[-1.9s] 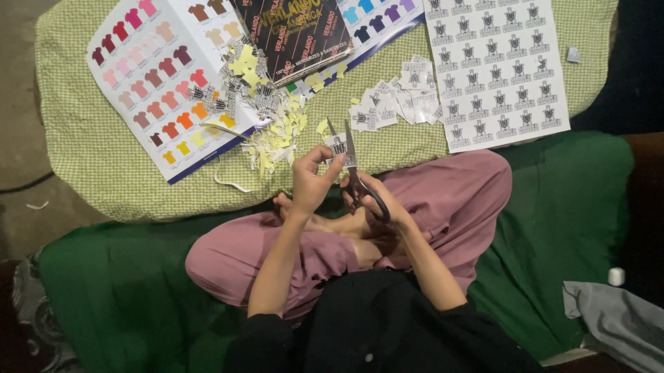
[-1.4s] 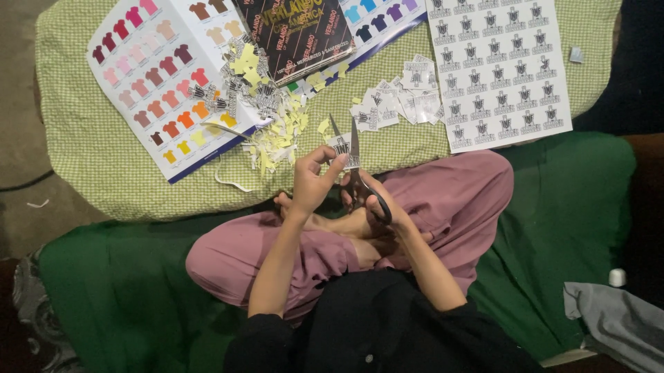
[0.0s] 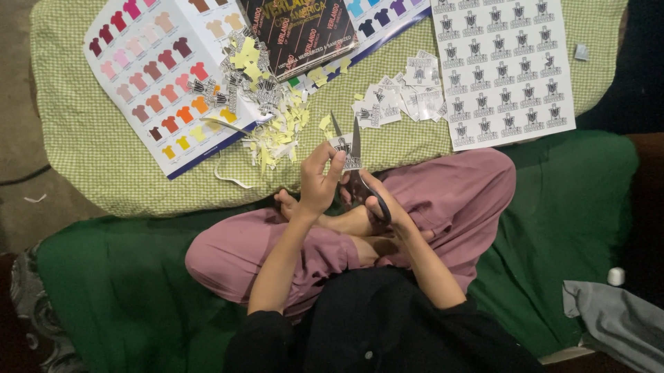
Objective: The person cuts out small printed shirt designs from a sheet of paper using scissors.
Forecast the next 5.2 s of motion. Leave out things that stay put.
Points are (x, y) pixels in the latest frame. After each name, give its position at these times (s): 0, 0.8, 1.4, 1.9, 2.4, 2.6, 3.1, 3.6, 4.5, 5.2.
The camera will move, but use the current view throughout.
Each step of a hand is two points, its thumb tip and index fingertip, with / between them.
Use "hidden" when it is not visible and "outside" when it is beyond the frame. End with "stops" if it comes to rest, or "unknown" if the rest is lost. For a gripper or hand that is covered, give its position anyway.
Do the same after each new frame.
small printed paper label: (345, 151) (348, 154) (345, 154) (345, 153) (349, 157) (349, 157) (349, 157) (347, 156) (330, 145) (334, 152)
left hand: (343, 151)/(341, 169) (339, 153)/(340, 168) (343, 153)/(340, 167) (338, 152)/(342, 165) (339, 151)/(340, 165) (341, 151)/(343, 164) (342, 156)/(348, 164) (342, 156)/(345, 170) (323, 133)/(319, 157) (333, 141)/(325, 164)
right hand: (375, 209)/(340, 187) (371, 205)/(342, 169) (371, 204)/(340, 171) (367, 200)/(337, 167) (373, 200)/(336, 177) (372, 198)/(334, 178) (362, 205)/(335, 170) (347, 197)/(340, 169) (329, 189)/(339, 153) (339, 201)/(334, 174)

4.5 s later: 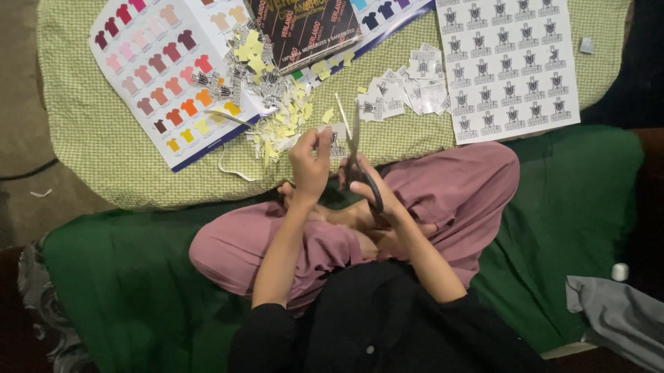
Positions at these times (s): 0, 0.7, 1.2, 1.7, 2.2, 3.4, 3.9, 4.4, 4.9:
small printed paper label: (334, 141) (339, 148) (339, 149) (340, 150) (342, 150) (345, 151) (345, 152) (342, 152) (337, 151)
left hand: (327, 128)/(323, 152) (337, 136)/(329, 160) (339, 137)/(331, 161) (340, 137)/(332, 164) (338, 138)/(333, 164) (340, 141)/(334, 168) (339, 141)/(335, 169) (335, 139)/(329, 164) (332, 137)/(328, 158)
right hand: (334, 185)/(344, 149) (343, 197)/(338, 170) (342, 196)/(342, 156) (347, 191)/(342, 153) (357, 194)/(342, 164) (359, 193)/(337, 159) (358, 196)/(338, 157) (354, 201)/(333, 173) (349, 196)/(336, 177)

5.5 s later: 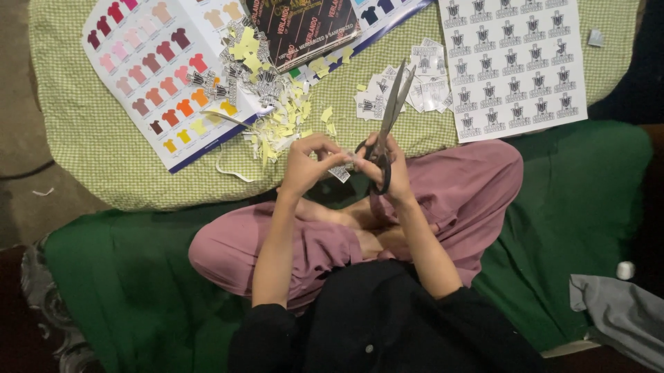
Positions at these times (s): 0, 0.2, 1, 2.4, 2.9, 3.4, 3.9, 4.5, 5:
black-handled scissors: (385, 131) (385, 131) (406, 126) (354, 161) stops
small printed paper label: (341, 167) (343, 166) (353, 142) (333, 141) stops
left hand: (350, 160)/(340, 156) (349, 158)/(341, 155) (354, 145)/(351, 157) (341, 143)/(333, 153) stops
right hand: (355, 161)/(370, 143) (356, 158)/(370, 139) (370, 144)/(388, 131) (351, 202)/(337, 175) (356, 200)/(336, 176) (359, 196)/(337, 174) (356, 195)/(336, 178) stops

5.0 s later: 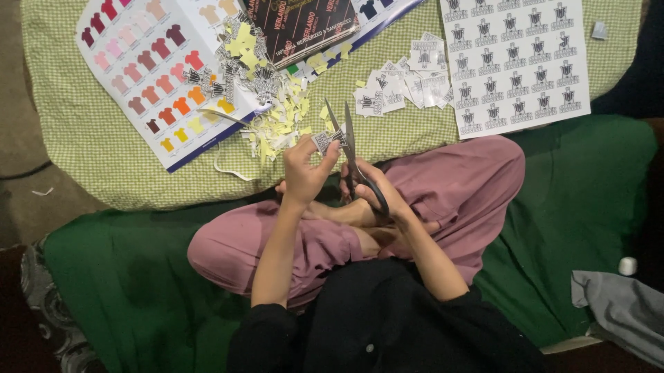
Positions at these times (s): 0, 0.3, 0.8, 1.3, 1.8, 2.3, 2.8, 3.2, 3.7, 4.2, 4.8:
small printed paper label: (330, 141) (329, 141) (329, 141) (338, 152) (340, 152) stops
right hand: (355, 192)/(338, 181) (355, 194)/(338, 183) (354, 192)/(338, 182) (363, 194)/(340, 181) (364, 196)/(337, 174) (362, 194)/(338, 167) (360, 193)/(342, 173) (368, 189)/(344, 175) (360, 187)/(341, 173) stops

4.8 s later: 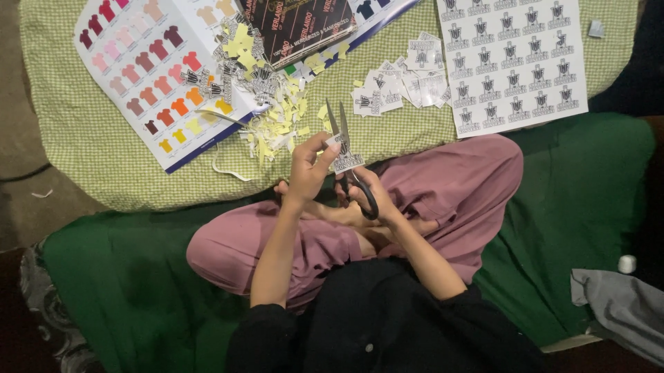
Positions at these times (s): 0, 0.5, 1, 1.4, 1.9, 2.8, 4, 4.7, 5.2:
black-handled scissors: (347, 161) (345, 162) (345, 161) (351, 159) (376, 125) (384, 117) (356, 160) stops
small printed paper label: (343, 153) (335, 155) (328, 151) (322, 145) (340, 152) (337, 140) (337, 153) (337, 155) (342, 156)
left hand: (339, 144)/(338, 156) (331, 141)/(325, 156) (328, 138)/(326, 149) (321, 132)/(323, 140) (346, 144)/(339, 121) (343, 140)/(339, 149) (347, 144)/(346, 154) (347, 147)/(346, 154) (350, 149)/(349, 161)
right hand: (354, 191)/(337, 177) (348, 192)/(334, 179) (352, 189)/(338, 181) (351, 187)/(339, 170) (347, 148)/(361, 131) (354, 142)/(368, 126) (353, 195)/(345, 150) (349, 195)/(345, 148) (359, 195)/(349, 147)

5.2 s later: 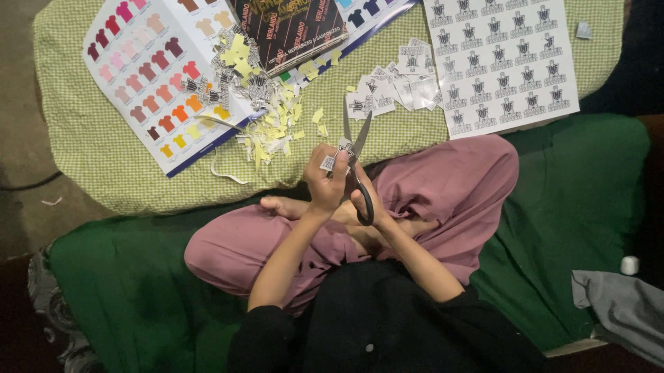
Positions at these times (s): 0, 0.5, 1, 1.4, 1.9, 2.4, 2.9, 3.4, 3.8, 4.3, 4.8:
small printed paper label: (337, 156) (340, 159) (326, 158) (331, 160) (333, 161) (325, 156) stops
left hand: (345, 149)/(344, 161) (344, 151)/(348, 164) (329, 150)/(337, 162) (336, 152)/(341, 164) (339, 152)/(343, 166) (332, 149)/(337, 164) (332, 146)/(327, 155) (329, 145)/(323, 153) (336, 149)/(327, 154) (332, 148)/(326, 158) (333, 149)/(328, 153)
right hand: (355, 195)/(345, 149) (359, 198)/(340, 150) (359, 201)/(338, 154) (354, 200)/(334, 162) (355, 199)/(337, 157) (359, 204)/(332, 176) (362, 202)/(337, 178) (364, 202)/(338, 179) (372, 202)/(338, 176) (363, 204)/(330, 168) (363, 202)/(334, 170)

